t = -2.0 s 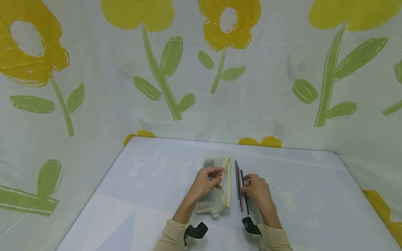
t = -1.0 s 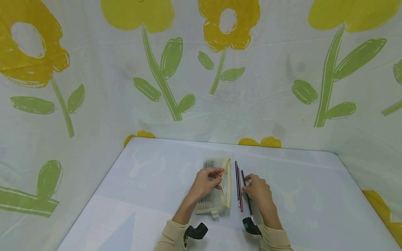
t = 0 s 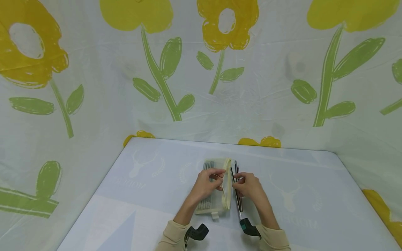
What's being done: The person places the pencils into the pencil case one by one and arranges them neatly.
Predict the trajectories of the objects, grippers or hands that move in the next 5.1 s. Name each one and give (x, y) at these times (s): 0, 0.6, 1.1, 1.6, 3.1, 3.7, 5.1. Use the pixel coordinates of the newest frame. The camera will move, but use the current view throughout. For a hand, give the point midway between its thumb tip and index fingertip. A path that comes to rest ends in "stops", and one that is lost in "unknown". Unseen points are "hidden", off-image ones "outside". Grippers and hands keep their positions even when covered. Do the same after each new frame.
black pencil: (236, 193) (231, 190) (230, 188) hidden hidden hidden hidden
right hand: (233, 182) (230, 178) (231, 174) (230, 174) (242, 184) stops

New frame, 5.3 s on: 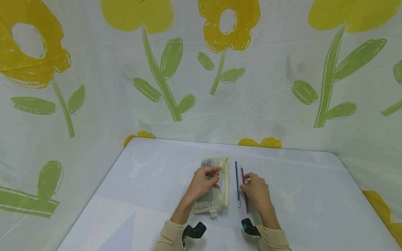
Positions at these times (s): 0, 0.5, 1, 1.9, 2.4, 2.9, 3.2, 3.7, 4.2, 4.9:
red pencil: (244, 190) (242, 189) (238, 188) (232, 185) (231, 185) (229, 186) hidden hidden hidden hidden
right hand: (244, 183) (240, 181) (235, 178) (230, 178) (229, 179) (228, 178) (227, 177) (233, 179) (237, 180) (238, 182)

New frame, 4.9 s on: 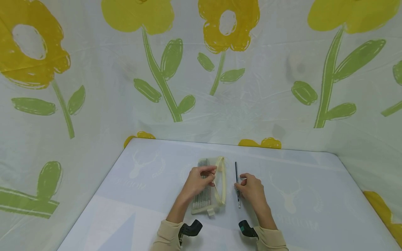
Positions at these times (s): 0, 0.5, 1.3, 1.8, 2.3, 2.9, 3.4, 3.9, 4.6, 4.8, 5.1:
right hand: (238, 182) (238, 183) (238, 183) (238, 184) (238, 183) (238, 184) (237, 182) (236, 181) (232, 180) (230, 180) (229, 181)

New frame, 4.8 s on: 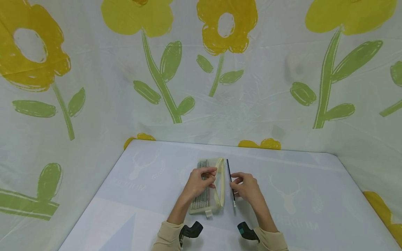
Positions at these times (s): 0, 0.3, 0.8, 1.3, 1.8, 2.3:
right hand: (230, 181) (228, 182) (226, 182) (225, 181) (222, 180) (221, 179)

